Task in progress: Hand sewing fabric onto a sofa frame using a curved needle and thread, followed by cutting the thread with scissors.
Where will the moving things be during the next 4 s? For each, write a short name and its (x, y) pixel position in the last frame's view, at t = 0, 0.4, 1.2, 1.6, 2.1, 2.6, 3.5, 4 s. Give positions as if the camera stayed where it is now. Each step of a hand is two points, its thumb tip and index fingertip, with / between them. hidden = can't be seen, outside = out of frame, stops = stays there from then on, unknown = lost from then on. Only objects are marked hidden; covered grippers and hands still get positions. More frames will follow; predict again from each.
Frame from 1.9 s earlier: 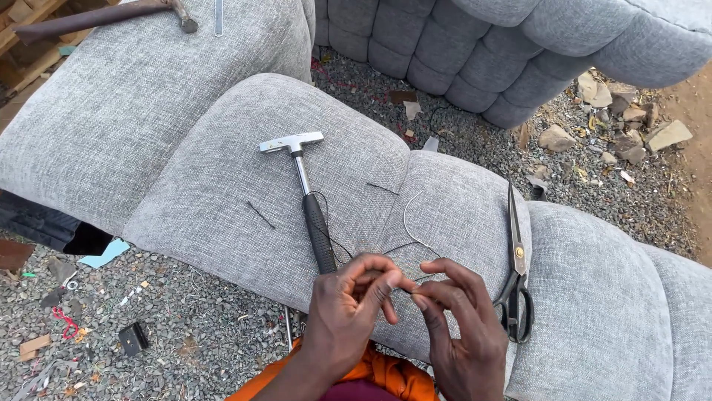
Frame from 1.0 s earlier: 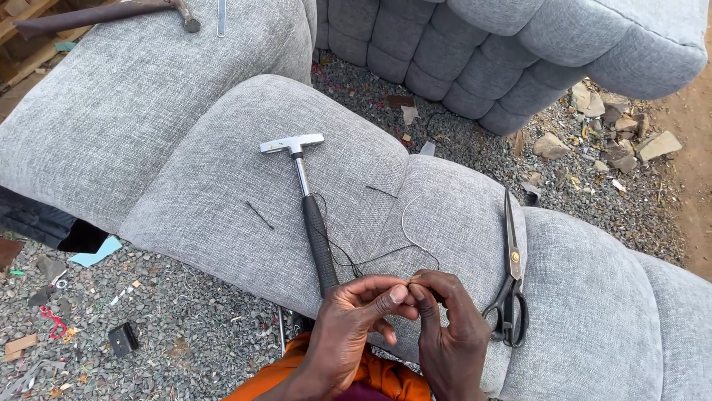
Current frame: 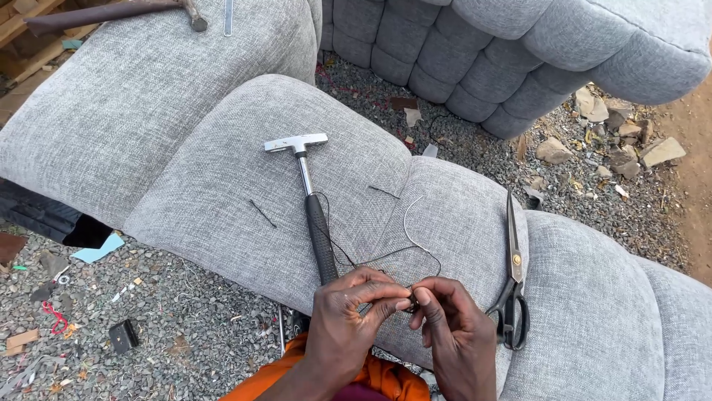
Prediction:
long black thread: (389, 256) (391, 256) (387, 256) (388, 256) (399, 282) (395, 280) (387, 259) (396, 263)
left hand: (405, 306)/(408, 297) (400, 298)/(404, 291) (401, 289)/(402, 293) (400, 296)/(402, 294) (385, 284)/(383, 282) (384, 286)/(382, 287) (400, 309)/(403, 296) (383, 292)/(383, 287)
right hand: (419, 297)/(413, 290) (414, 296)/(403, 294) (407, 307)/(407, 288) (412, 307)/(412, 293) (434, 302)/(434, 299) (439, 304)/(442, 274) (415, 311)/(411, 306) (443, 299)/(442, 293)

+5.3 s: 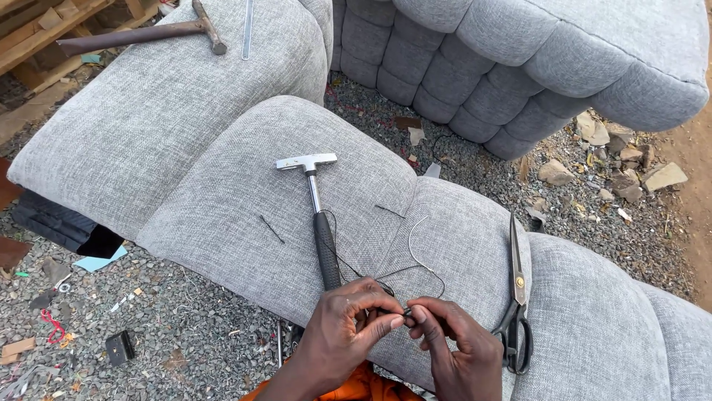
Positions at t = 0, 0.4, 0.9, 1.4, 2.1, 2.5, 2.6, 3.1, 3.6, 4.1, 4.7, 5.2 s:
long black thread: (392, 278) (391, 281) (397, 292) (393, 285) (389, 279) (408, 303) (408, 303) (400, 298) (398, 296) (400, 285) (399, 290) (397, 297)
left hand: (401, 323)/(400, 321) (399, 316)/(400, 316) (394, 306)/(393, 310) (399, 312)/(401, 313) (402, 326)/(404, 326) (396, 316)/(400, 315) (394, 315)/(397, 311) (383, 302)/(387, 299) (368, 291)/(377, 282) (415, 337)/(415, 331) (406, 328)/(403, 327) (374, 299)/(375, 299)
right hand: (414, 316)/(411, 309) (410, 318)/(402, 317) (410, 328)/(408, 320) (407, 323)/(409, 312) (427, 344)/(417, 350) (451, 319)/(441, 326) (444, 322)/(434, 315) (428, 328)/(420, 344) (424, 329)/(419, 345) (437, 330)/(433, 353) (437, 332)/(433, 358) (484, 328)/(489, 327)

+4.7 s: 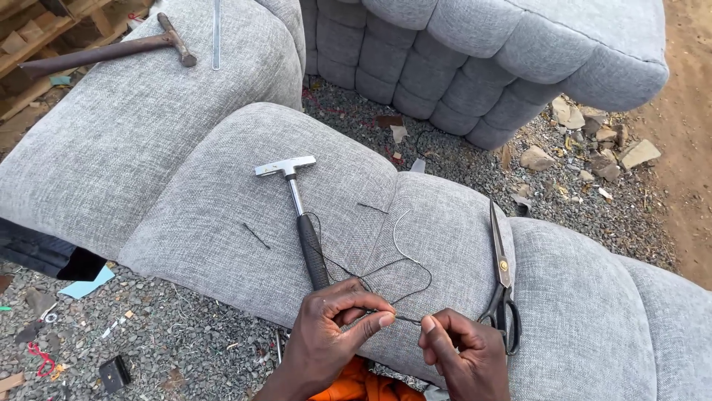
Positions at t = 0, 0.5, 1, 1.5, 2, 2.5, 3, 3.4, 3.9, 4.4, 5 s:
black-handled tailor's scissors: (503, 277) (503, 277) (504, 276) (443, 298) (402, 314) (401, 305) (403, 307) (406, 306) (406, 308) (403, 309) (466, 283)
long black thread: (384, 284) (383, 291) (377, 277) (344, 272) (353, 278) (362, 289) (359, 293) (361, 294) (366, 289) (371, 283) (353, 281)
left hand: (392, 320)/(389, 320) (360, 295)/(361, 294) (362, 280)/(362, 280) (328, 244)/(331, 237) (339, 251)/(347, 245) (362, 269)/(363, 261) (364, 273)/(365, 268) (369, 279)/(366, 276) (365, 280)/(364, 278) (364, 284)/(361, 278) (350, 268)/(351, 271)
right hand: (424, 321)/(423, 347) (472, 313)/(477, 312) (489, 329)/(507, 324) (431, 370)/(432, 349) (389, 387)/(411, 344) (390, 387)/(419, 342) (392, 386)/(422, 348) (400, 383)/(431, 346) (408, 372)/(429, 347) (418, 349)/(427, 333) (455, 333)/(449, 336)

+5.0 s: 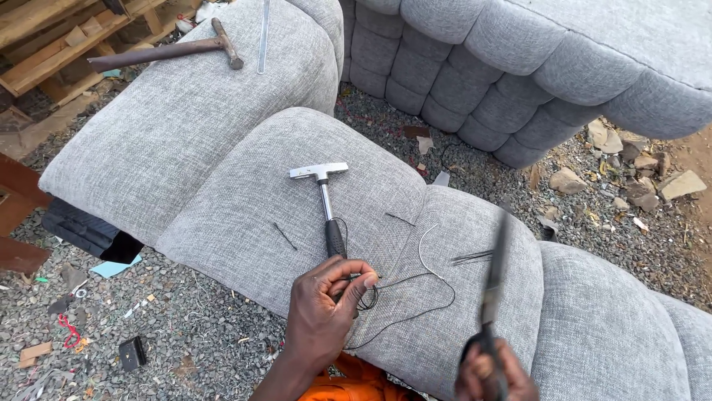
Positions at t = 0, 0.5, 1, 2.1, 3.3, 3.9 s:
black-handled tailor's scissors: (489, 306) (548, 312) stops
curved steel needle: (419, 247) (419, 247) (419, 247) (408, 260) (405, 267) (401, 268)
long black thread: (374, 293) (374, 289) (368, 287) (362, 296) (389, 298) (387, 302)
left hand: (374, 281)/(374, 283) (364, 279)/(363, 271) (351, 290)/(351, 288) (355, 391)/(364, 349) (393, 250)/(391, 243) (392, 250)/(389, 246)
right hand: (475, 356)/(468, 359) (519, 365)/(555, 356) (421, 276)/(433, 264) (416, 291)/(417, 281) (412, 293)/(415, 295) (411, 294)/(415, 298)

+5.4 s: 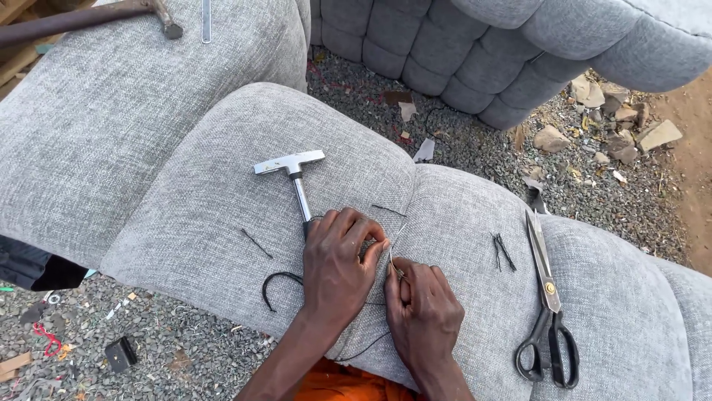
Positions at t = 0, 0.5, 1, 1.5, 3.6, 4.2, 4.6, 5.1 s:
curved steel needle: (390, 253) (393, 244) (396, 234) (399, 225) hidden (397, 222) stops
long black thread: (373, 304) (363, 307) (354, 301) (386, 286) (451, 280) (445, 283) (442, 280) (441, 277)
left hand: (379, 244)/(377, 243) (396, 236)/(397, 221) (397, 231)/(393, 231) (422, 202)/(422, 202) (386, 250)/(383, 240) (376, 252)/(379, 247) (375, 248)/(377, 244) (374, 245)/(377, 240)
right hand: (393, 272)/(394, 264) (391, 267)/(393, 263) (387, 266)/(395, 254) (408, 211)/(404, 199) outside (416, 216)/(406, 211) (410, 214)/(401, 209) (411, 209)/(402, 205)

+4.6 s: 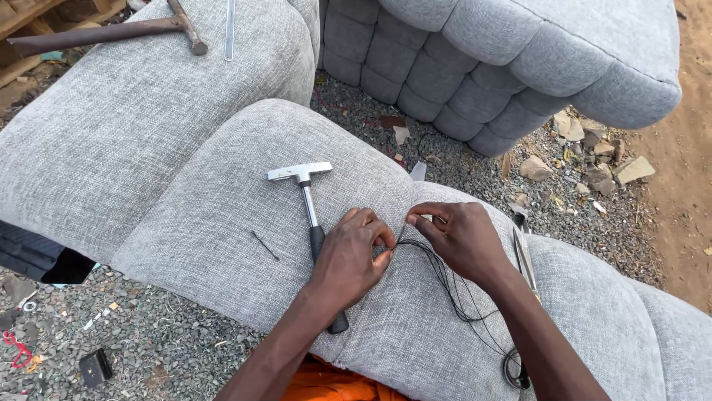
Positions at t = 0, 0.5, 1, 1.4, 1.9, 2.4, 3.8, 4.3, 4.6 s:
curved steel needle: (403, 228) (404, 226) (398, 232) (394, 236) (395, 236) (396, 240) stops
left hand: (383, 254)/(386, 250) (382, 251)/(385, 247) (394, 224)/(391, 225) (393, 221)/(388, 222) (397, 220)/(390, 224) stops
right hand: (418, 222)/(409, 218) (419, 218)/(410, 214) (436, 227)/(428, 225) (419, 224)/(412, 218) (421, 223)/(412, 219) (423, 227)/(413, 224) (423, 225)/(427, 235) (425, 226)/(430, 239) (426, 228)/(433, 241)

